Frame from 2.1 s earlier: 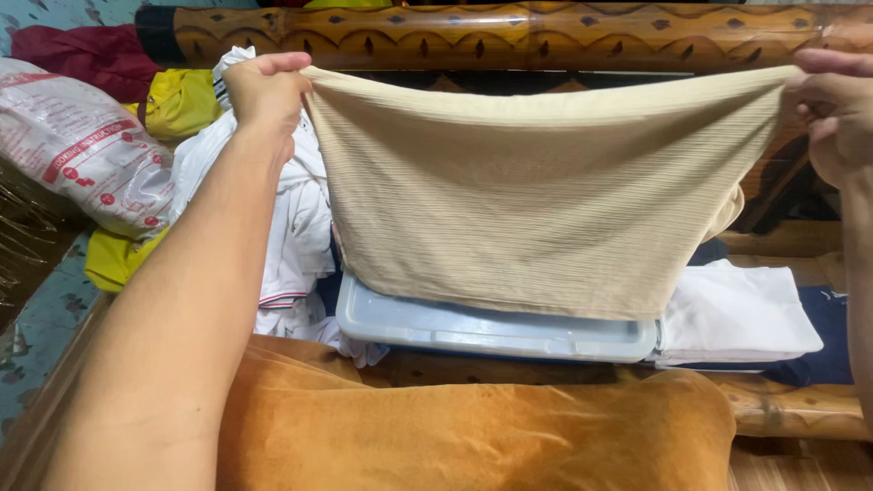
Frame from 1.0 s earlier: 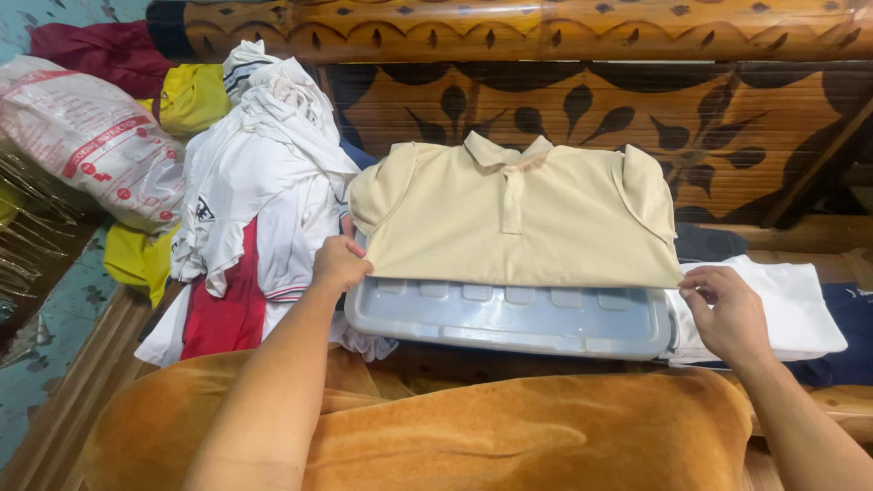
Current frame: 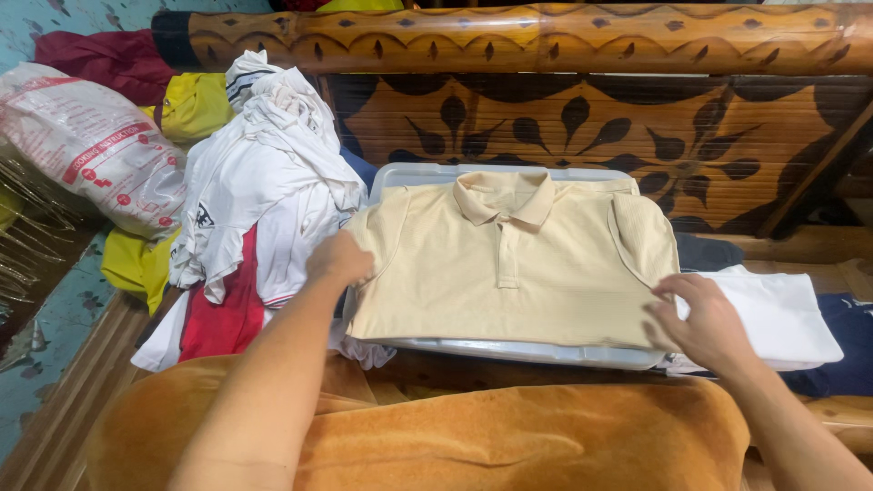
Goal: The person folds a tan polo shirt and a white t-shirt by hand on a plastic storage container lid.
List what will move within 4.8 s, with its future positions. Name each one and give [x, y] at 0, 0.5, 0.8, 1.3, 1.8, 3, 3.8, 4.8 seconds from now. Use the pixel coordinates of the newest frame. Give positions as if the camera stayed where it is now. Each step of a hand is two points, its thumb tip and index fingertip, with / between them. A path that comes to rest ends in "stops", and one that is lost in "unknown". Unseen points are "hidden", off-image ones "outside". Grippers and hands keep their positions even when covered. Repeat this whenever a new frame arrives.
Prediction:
left hand: [366, 264]/[351, 258] [478, 257]/[457, 218] [477, 248]/[445, 214] [451, 189]/[473, 169] [471, 177]/[467, 154] [477, 180]/[465, 144] [486, 179]/[474, 180] [452, 189]/[447, 172]
right hand: [649, 306]/[657, 295] [533, 275]/[546, 234] [537, 251]/[554, 220] [562, 190]/[537, 178] [530, 188]/[532, 175] [497, 231]/[519, 193] [537, 188]/[541, 185] [463, 203]/[480, 191]

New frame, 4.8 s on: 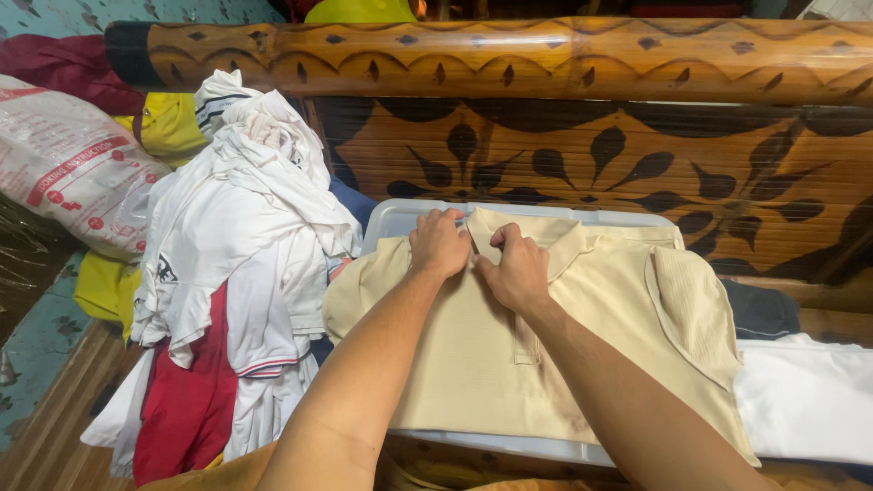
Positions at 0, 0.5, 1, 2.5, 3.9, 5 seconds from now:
left hand: [466, 236]/[460, 215] [433, 237]/[436, 233] [411, 244]/[388, 238] [331, 251]/[327, 250] [352, 292]/[357, 281] [362, 282]/[362, 270]
right hand: [478, 257]/[498, 243] [499, 259]/[492, 246] [489, 254]/[486, 247] [418, 284]/[438, 238] [374, 317]/[396, 260] [370, 299]/[370, 271]

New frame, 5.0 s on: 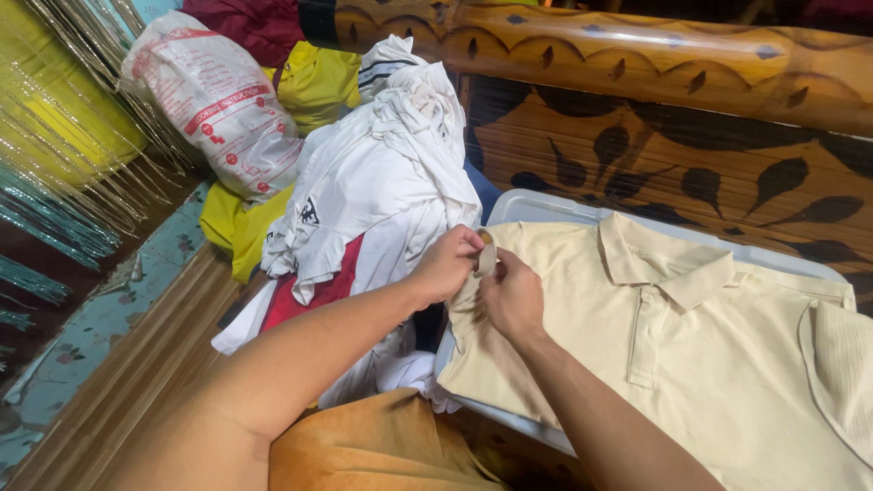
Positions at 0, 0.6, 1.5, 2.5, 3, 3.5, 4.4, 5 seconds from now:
left hand: [480, 261]/[481, 249] [475, 267]/[466, 245] [453, 239]/[468, 227] [461, 233]/[456, 242] [463, 266]/[455, 258] [461, 294]/[430, 244] [532, 323]/[566, 268] [527, 334]/[535, 302]
right hand: [486, 279]/[489, 252] [496, 274]/[488, 247] [469, 254]/[469, 221] [466, 251]/[468, 225] [471, 225]/[469, 213] [478, 305]/[498, 260] [595, 270]/[565, 261] [590, 316]/[610, 273]

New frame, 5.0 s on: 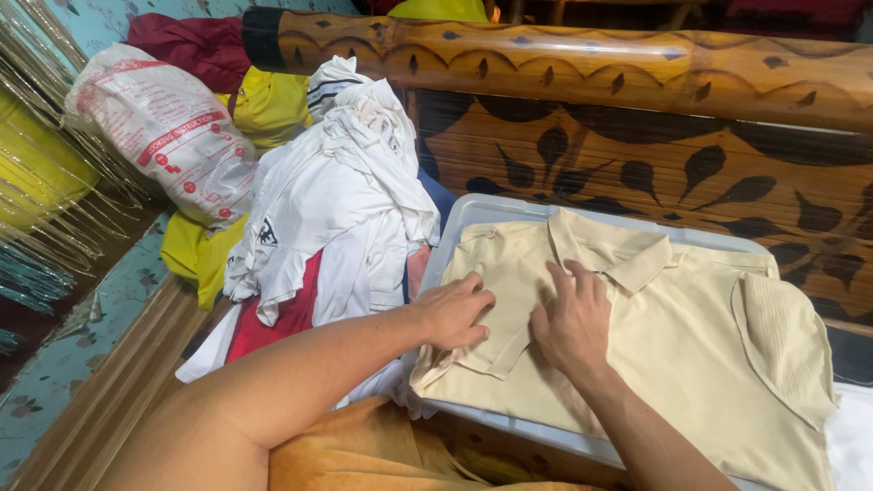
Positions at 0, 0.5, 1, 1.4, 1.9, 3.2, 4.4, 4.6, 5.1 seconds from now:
left hand: [485, 332]/[490, 301] [490, 284]/[488, 240] [461, 237]/[466, 230] [464, 233]/[464, 222] [486, 223]/[479, 225] [474, 211]/[471, 207] [472, 208]/[463, 198] [470, 206]/[454, 198] [465, 218]/[455, 205]
right hand: [542, 308]/[555, 265] [502, 341]/[511, 292] [500, 345]/[509, 293] [481, 324]/[496, 283] [466, 332]/[477, 283] [466, 331]/[477, 284] [450, 320]/[456, 279] [461, 317]/[467, 275] [437, 413]/[432, 350]

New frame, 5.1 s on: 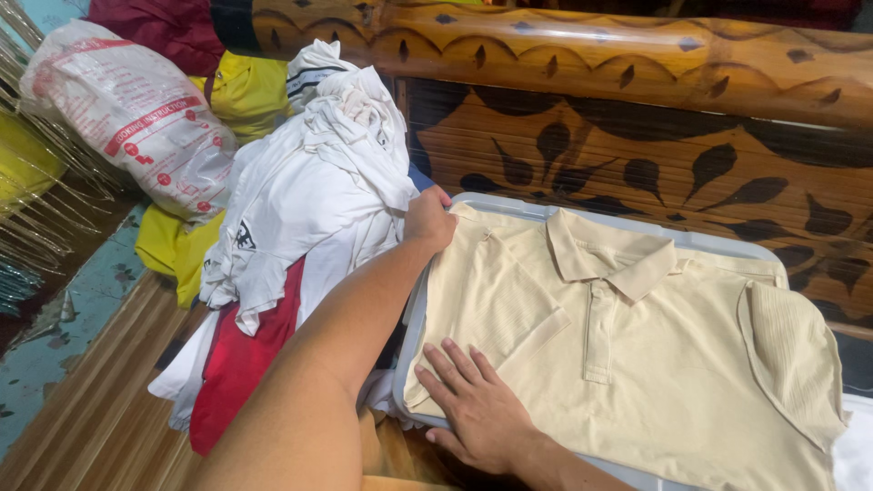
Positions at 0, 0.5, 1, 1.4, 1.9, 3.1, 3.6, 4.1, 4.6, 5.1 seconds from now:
tan polo shirt: [608, 351] [612, 351] [610, 356] [610, 351] [601, 355] [589, 351] [584, 348] [583, 349] [588, 353] [601, 354]
left hand: [458, 215]/[447, 202] [496, 290]/[499, 247] [522, 297]/[509, 240] [624, 331]/[603, 266] [736, 401]/[713, 326] [766, 393]/[732, 318] [782, 410]/[744, 319] [781, 392]/[737, 317] [756, 361]/[727, 307] [759, 351]/[758, 288]
right hand: [427, 432]/[422, 363] [482, 348]/[504, 294] [525, 379]/[558, 319] [599, 399]/[634, 338] [774, 418]/[783, 385] outside outside/[869, 348] [817, 413]/[770, 429] [855, 376]/[849, 346] outside

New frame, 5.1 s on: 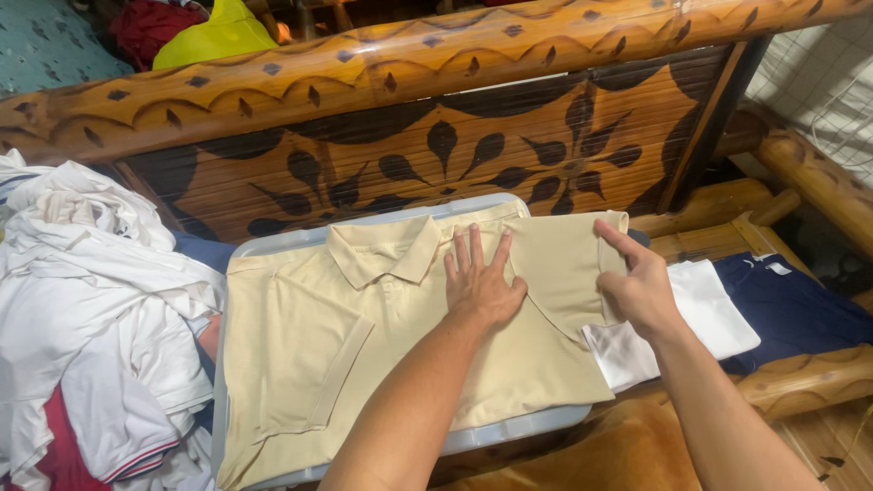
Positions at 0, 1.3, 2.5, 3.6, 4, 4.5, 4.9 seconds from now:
tan polo shirt: [412, 338] [400, 335] [403, 336] [401, 328] stops
left hand: [519, 282]/[506, 230] [445, 289]/[455, 238] [451, 306]/[443, 277] [498, 348]/[458, 292] [467, 314]/[436, 273] [437, 307]/[401, 264] [446, 308]/[402, 264]
right hand: [601, 279]/[599, 227] [498, 359]/[477, 323] [487, 388]/[485, 355] [461, 271]/[486, 220] [456, 269]/[486, 220] [418, 278]/[426, 232] [427, 284]/[441, 233]

